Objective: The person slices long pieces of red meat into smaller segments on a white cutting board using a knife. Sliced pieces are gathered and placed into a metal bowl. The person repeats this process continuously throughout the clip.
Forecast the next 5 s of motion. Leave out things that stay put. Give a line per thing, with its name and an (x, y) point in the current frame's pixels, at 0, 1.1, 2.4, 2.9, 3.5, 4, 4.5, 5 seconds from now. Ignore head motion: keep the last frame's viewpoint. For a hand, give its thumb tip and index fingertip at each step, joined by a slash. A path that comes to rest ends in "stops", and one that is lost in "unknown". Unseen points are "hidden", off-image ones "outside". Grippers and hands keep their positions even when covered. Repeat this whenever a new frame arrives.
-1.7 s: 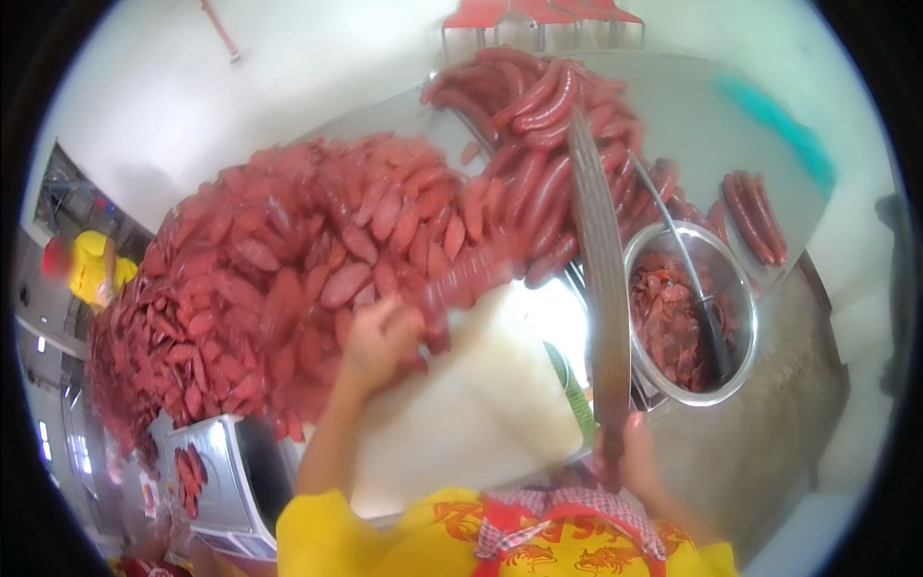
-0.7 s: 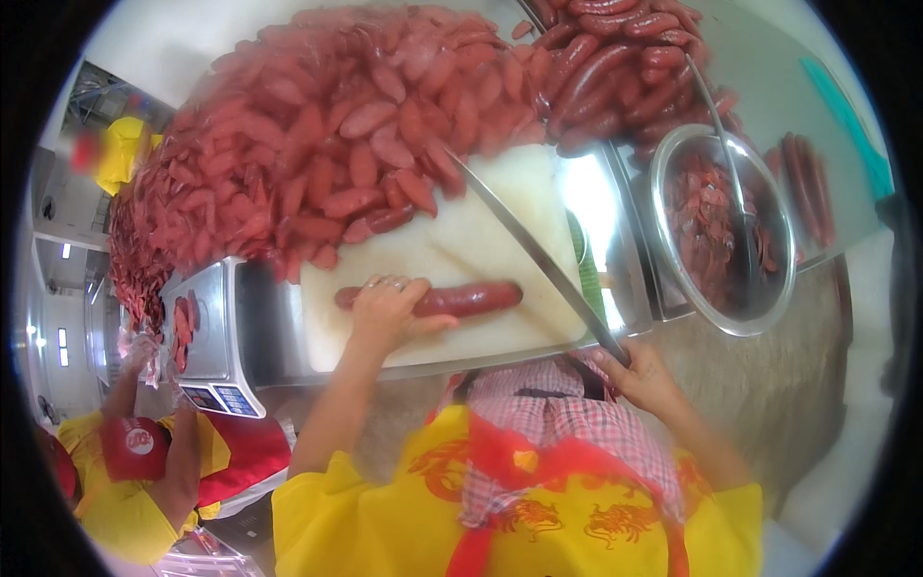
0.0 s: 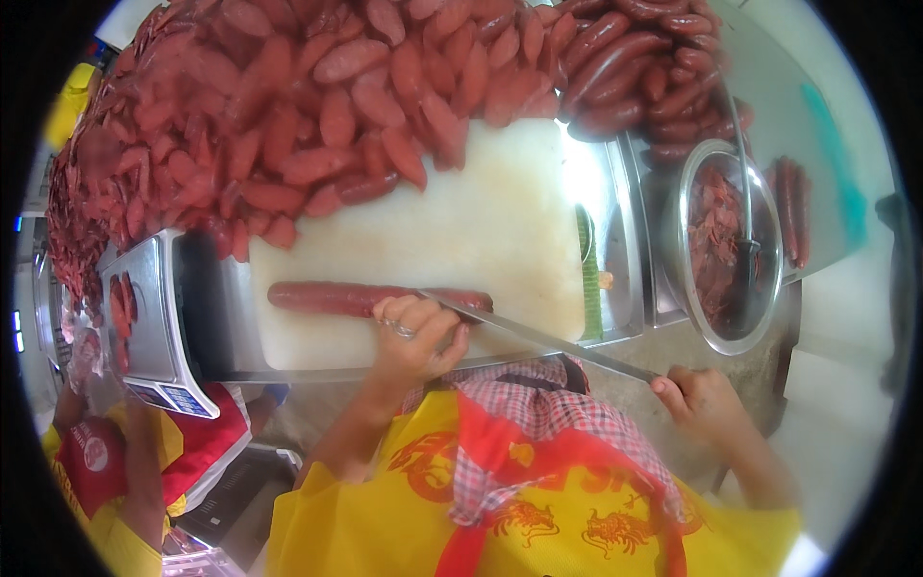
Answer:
long kitchen knife: (565, 346) (427, 290) (386, 295) (416, 315) (444, 349) (409, 293) (497, 356) (396, 296)
long red sausage: (381, 300) (377, 296) (361, 301) (369, 290) (371, 291) (369, 288) (404, 289) (404, 284)
left hand: (456, 329)/(455, 321) (431, 320)/(423, 309) (403, 329)/(394, 321) (386, 320)/(373, 312) (371, 321)/(355, 312) (351, 318)/(311, 281) (400, 330)/(394, 316) (392, 326)/(381, 317)
right hand: (651, 383)/(671, 398) (504, 323)/(532, 349) (455, 336)/(483, 346) (489, 352)/(506, 363) (525, 395)/(555, 410) (484, 318)/(519, 355) (579, 407)/(606, 423) (445, 329)/(451, 319)

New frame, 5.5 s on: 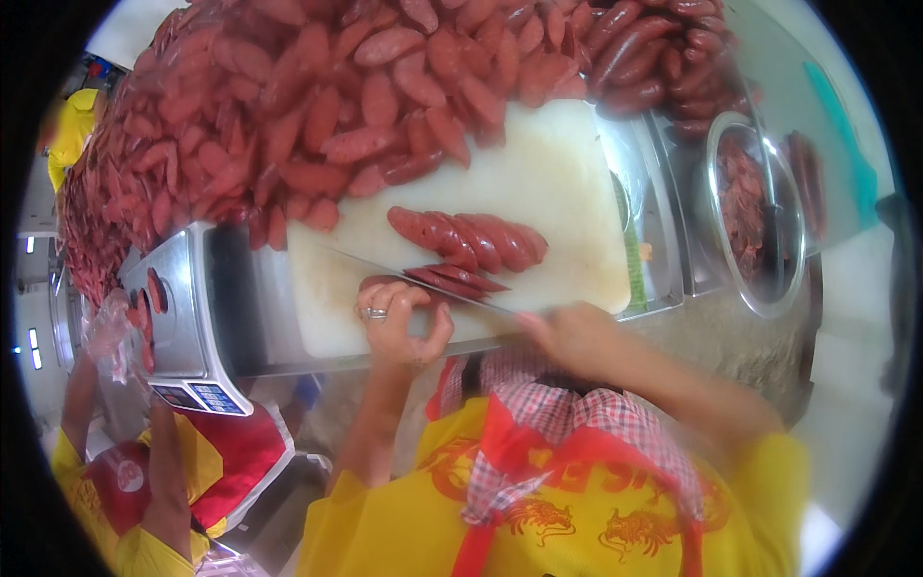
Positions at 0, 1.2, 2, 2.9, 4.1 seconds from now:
long kitchen knife: (450, 294) (507, 342) (596, 256) outside (812, 261)
left hand: (433, 309)/(424, 298) (404, 313)/(391, 300) (387, 264)/(362, 246) outside (775, 253)/(747, 215)
right hand: (522, 325)/(539, 327) (607, 375)/(634, 399) (650, 300)/(657, 361) outside/(501, 56) (742, 361)/(733, 370)

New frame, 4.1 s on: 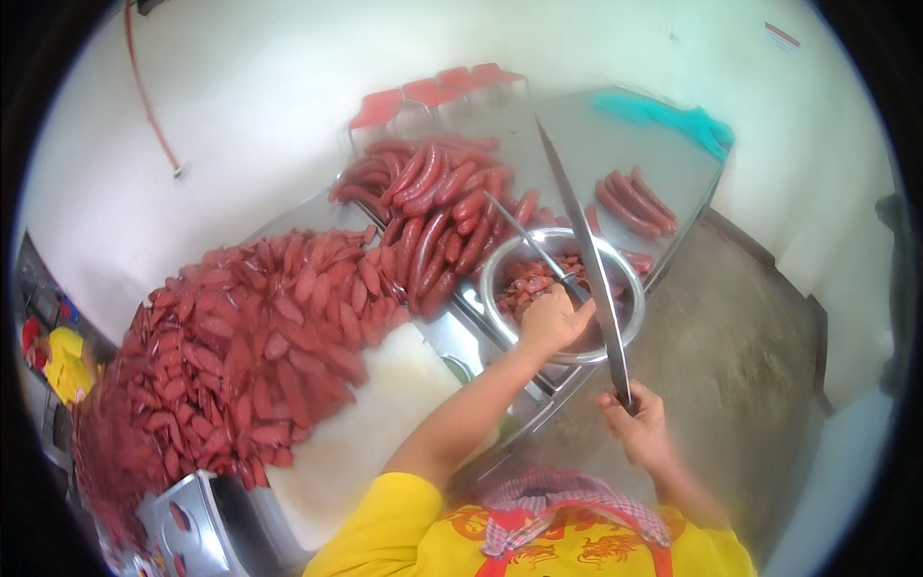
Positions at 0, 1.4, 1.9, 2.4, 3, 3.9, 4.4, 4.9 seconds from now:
long kitchen knife: (598, 281) (607, 411) (597, 441) (605, 430) (678, 386) (677, 390) (689, 380) (674, 378)
honing steel with black handle: (548, 261) (659, 355) (673, 392) (684, 396) (651, 410) (665, 399) (664, 403) (624, 427)
left hand: (592, 302)/(557, 300) (649, 439)/(627, 438) (643, 468)/(625, 464) (647, 460)/(631, 454) (623, 471)/(606, 468) (638, 466)/(625, 461) (636, 464)/(623, 459) (609, 480)/(595, 478)
right hand: (600, 399)/(608, 409) (672, 416)/(676, 405) (669, 452)/(667, 443) (671, 449)/(670, 446) (698, 436)/(697, 435) (694, 431)/(696, 430) (706, 426)/(707, 425) (749, 471)/(749, 485)

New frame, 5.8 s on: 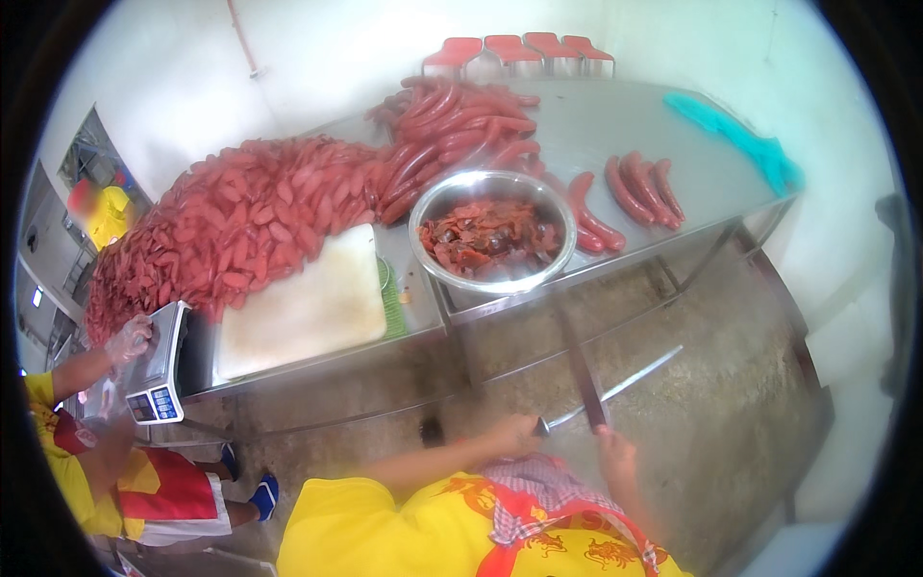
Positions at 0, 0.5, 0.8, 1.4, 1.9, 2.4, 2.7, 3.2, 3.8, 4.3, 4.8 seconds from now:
long kitchen knife: (586, 382) (653, 401) (623, 394) hidden hidden (648, 375) (592, 382) (701, 385) (634, 340) (660, 324) (636, 331)
honing steel with black handle: (603, 397) (599, 388) (613, 399) (600, 387) (591, 376) (591, 390) (601, 399) (384, 329) (414, 277) (412, 268) (412, 268)
left hand: (542, 440)/(534, 430) (550, 433)/(540, 424) (560, 445)/(550, 436) (548, 441)/(534, 433) (539, 428)/(528, 419) (537, 437)/(527, 427) (542, 447)/(533, 435) (425, 419)/(418, 420) (445, 314)/(435, 314) (402, 174)/(399, 169) (425, 161)/(418, 166)
right hand: (600, 431)/(609, 441) (650, 429)/(660, 440) (629, 442)/(645, 454) (679, 433)/(671, 453) (678, 440)/(665, 459) (657, 426)/(635, 457) (608, 426)/(614, 444) (686, 439)/(682, 447) (632, 393)/(624, 420) (627, 377)/(597, 399) (579, 393)/(542, 412)

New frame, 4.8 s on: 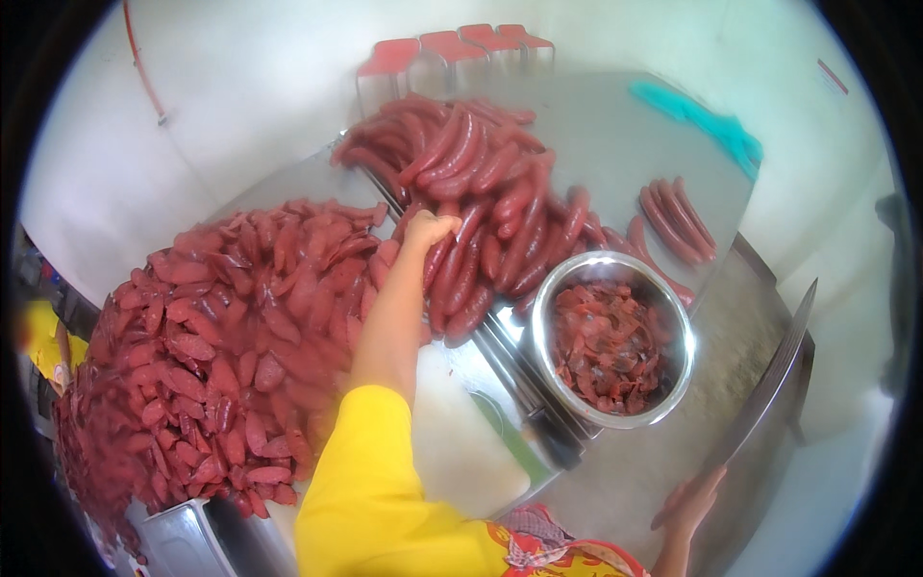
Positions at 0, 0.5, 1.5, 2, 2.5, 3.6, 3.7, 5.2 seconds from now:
long kitchen knife: (754, 407) (722, 316) (500, 491) (392, 499) (420, 497) (487, 519) (474, 519) (363, 520)
long red sausage: (436, 255) (434, 378) (377, 523) (373, 523) (374, 523) (377, 524) (377, 525) (372, 514)
left hand: (456, 227)/(438, 230) (435, 389)/(410, 384) (436, 515)/(425, 514) (437, 514)/(423, 514) (437, 512)/(422, 513) (418, 527)/(400, 525) (418, 527)/(401, 525) (393, 533)/(375, 532)
right hand: (727, 466)/(691, 484) (711, 421)/(657, 446) (578, 484)/(614, 466) (450, 491)/(493, 485) (481, 495)/(526, 487) (547, 519)/(589, 512) (540, 519)/(581, 512) (425, 526)/(465, 519)

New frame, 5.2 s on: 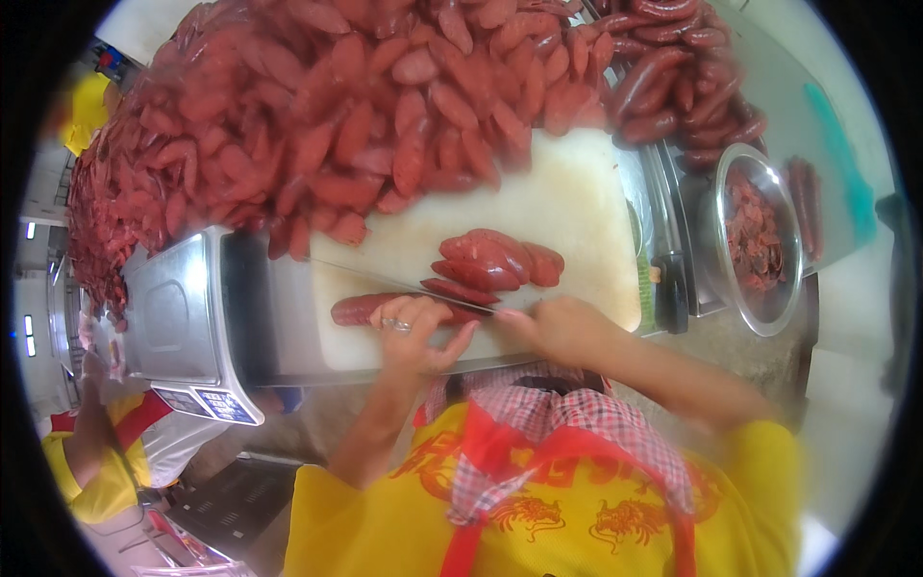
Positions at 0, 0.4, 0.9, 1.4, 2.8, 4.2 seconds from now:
long kitchen knife: (433, 294) (541, 344) (421, 300) (448, 321) (430, 336) (603, 291)
long red sausage: (450, 288) (453, 289) (447, 287) (451, 287) (441, 287) (486, 265)
left hand: (460, 323)/(448, 312) (442, 330)/(429, 321) (433, 327)/(423, 319) (427, 332)/(416, 324) (393, 341)/(381, 330) (418, 237)/(415, 221)
right hand: (513, 325)/(547, 338) (632, 378)/(657, 397) (480, 321)/(518, 336) (522, 353)/(550, 364) (503, 372)/(534, 381) (648, 332)/(648, 388)

